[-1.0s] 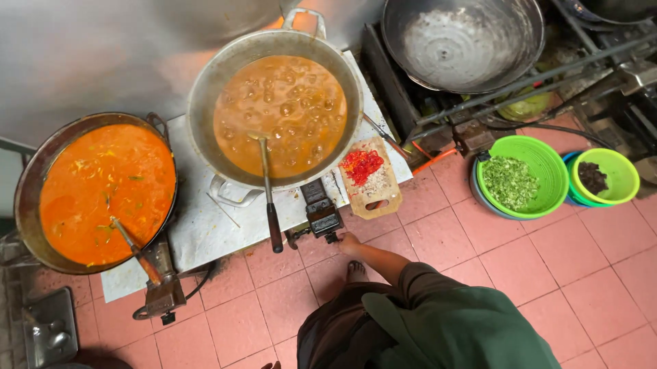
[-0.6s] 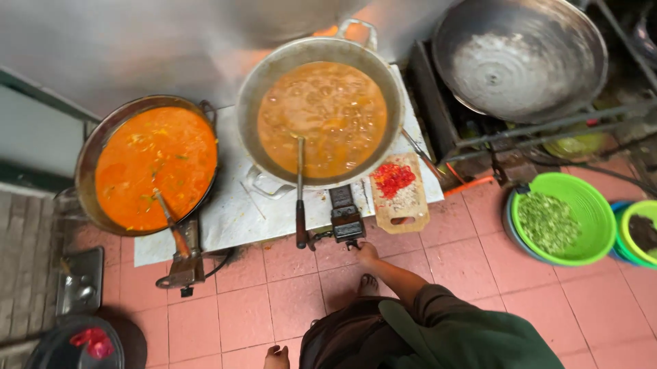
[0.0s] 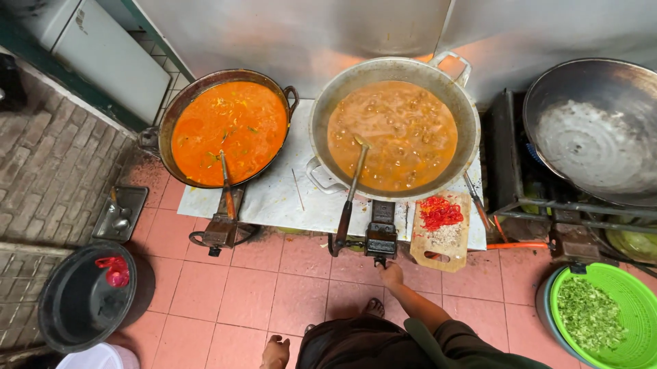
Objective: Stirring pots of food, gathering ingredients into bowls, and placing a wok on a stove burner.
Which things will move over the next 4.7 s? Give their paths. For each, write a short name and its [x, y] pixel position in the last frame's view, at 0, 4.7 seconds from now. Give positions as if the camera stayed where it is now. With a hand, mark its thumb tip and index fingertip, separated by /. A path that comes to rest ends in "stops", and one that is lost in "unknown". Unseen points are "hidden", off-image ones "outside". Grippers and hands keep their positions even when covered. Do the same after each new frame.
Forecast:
left hand: [289, 336]/[279, 334] outside
right hand: [376, 262]/[382, 270] outside

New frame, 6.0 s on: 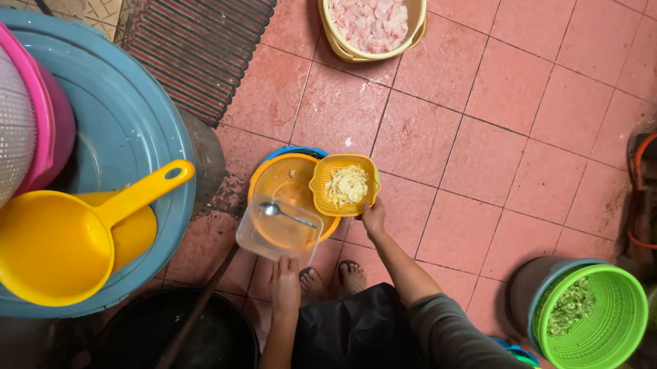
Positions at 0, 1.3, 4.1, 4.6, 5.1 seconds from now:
yellow basket of sliced garlic: [345, 186] [292, 170] stops
clear plastic container: [279, 230] [274, 239] outside outside outside
white-handled spoon: [285, 214] hidden outside stops
left hand: [295, 269]/[294, 264] [319, 310]/[305, 298] unknown
right hand: [365, 202]/[364, 197] [304, 232]/[299, 227] outside outside [354, 146]/[343, 142]

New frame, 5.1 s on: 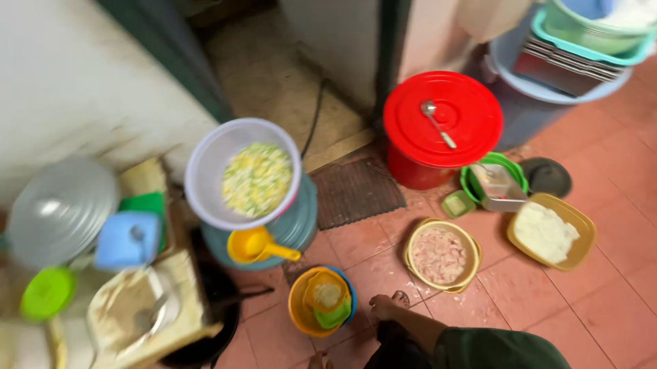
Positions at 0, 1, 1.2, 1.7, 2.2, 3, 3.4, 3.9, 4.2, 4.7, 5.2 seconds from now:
small metal grater: hidden [2, 324] [2, 324] [2, 324] [2, 324] [2, 324] outside outside stops
right hand: [372, 307]/[370, 299] outside outside outside outside outside outside outside outside outside outside

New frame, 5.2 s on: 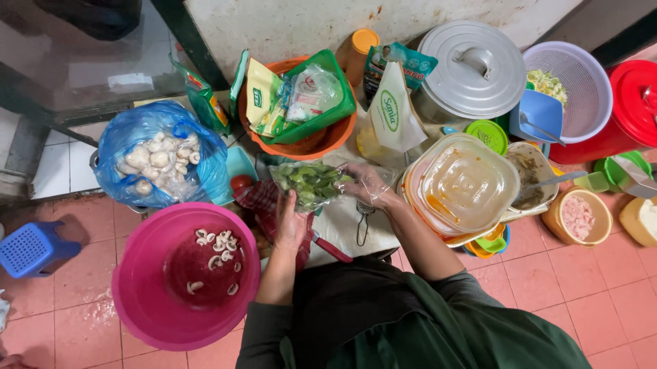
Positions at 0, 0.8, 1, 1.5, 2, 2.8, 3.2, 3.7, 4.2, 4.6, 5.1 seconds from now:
clear plastic bag of leaves: [320, 182] [320, 192] [320, 189] [340, 174] [344, 168] [336, 164] stops
handful of green lime leaves: [316, 181] [317, 190] [318, 188] [340, 175] [364, 189] [321, 208] [323, 215] [339, 205] stops
blue square bowl: [538, 116] [538, 116] [538, 116] [538, 116] [538, 116] [538, 116] [538, 116] [523, 125] [550, 132] [453, 166] [312, 261]
metal spoon: [536, 126] [536, 126] [536, 126] [536, 126] [536, 126] [536, 126] [536, 126] [536, 126] [552, 132] [468, 163] [311, 259]
left hand: [292, 193]/[290, 175] [292, 196]/[292, 181] [293, 195]/[291, 179] [326, 183]/[326, 176] [323, 150]/[320, 152] [312, 210]/[305, 199] [308, 215]/[304, 207] [328, 221]/[326, 207] [335, 209]/[334, 193] [371, 214]/[360, 188] [302, 273]/[286, 247]
right hand: [339, 189]/[335, 177] [330, 195]/[325, 179] [332, 191]/[329, 179] [357, 182]/[342, 171] [374, 195]/[370, 183] [333, 211]/[336, 193] [352, 218]/[344, 204] [538, 142]/[535, 131] [546, 149]/[549, 151] [480, 208]/[476, 196] [327, 278]/[321, 262]

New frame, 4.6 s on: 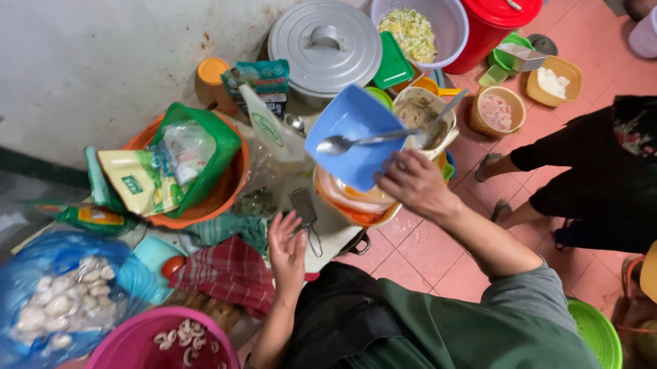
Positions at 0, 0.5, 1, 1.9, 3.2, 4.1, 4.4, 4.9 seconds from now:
handful of green lime leaves: [276, 230] [276, 230] [276, 230] [275, 225] [253, 264] [430, 288] [370, 272] [313, 272]
blue square bowl: [355, 138] [279, 300] [267, 302] [267, 288] [256, 266] [429, 289] [369, 276] [312, 274]
metal spoon: [357, 141] [270, 308] [295, 195] [299, 198] stops
left hand: [299, 235]/[276, 215] [273, 319]/[246, 303] [262, 321]/[234, 310] [263, 305]/[235, 299] [251, 289]/[222, 282] [405, 289]/[400, 262] [352, 290]/[336, 263] [298, 292]/[280, 271]
right hand: [388, 181]/[378, 172] [297, 312]/[283, 301] [298, 217]/[295, 201] [276, 236]/[271, 224] [305, 250]/[302, 245] [464, 281]/[464, 274] [385, 257]/[385, 248] [321, 252]/[318, 239]

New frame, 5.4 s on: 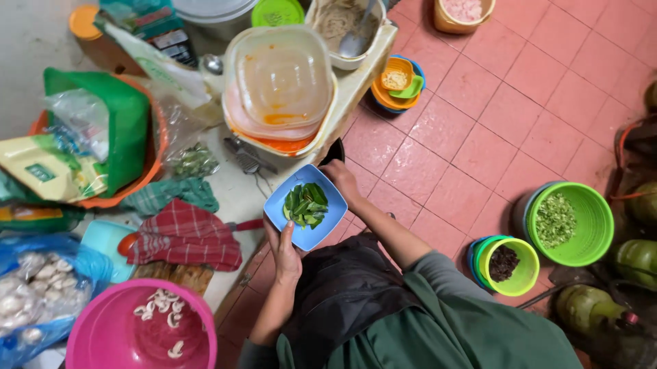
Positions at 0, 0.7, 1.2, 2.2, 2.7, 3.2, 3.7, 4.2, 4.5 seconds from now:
handful of green lime leaves: [305, 205] [471, 180] [538, 119] outside outside outside outside outside outside
blue square bowl: [306, 207] [471, 182] [536, 117] outside outside outside outside outside outside
left hand: [290, 223]/[274, 205] [457, 177]/[451, 152] [528, 106]/[525, 91] outside outside outside outside outside outside
right hand: [332, 176]/[326, 169] [496, 161]/[512, 144] [624, 138]/[619, 134] [613, 102]/[608, 101] outside outside outside outside outside

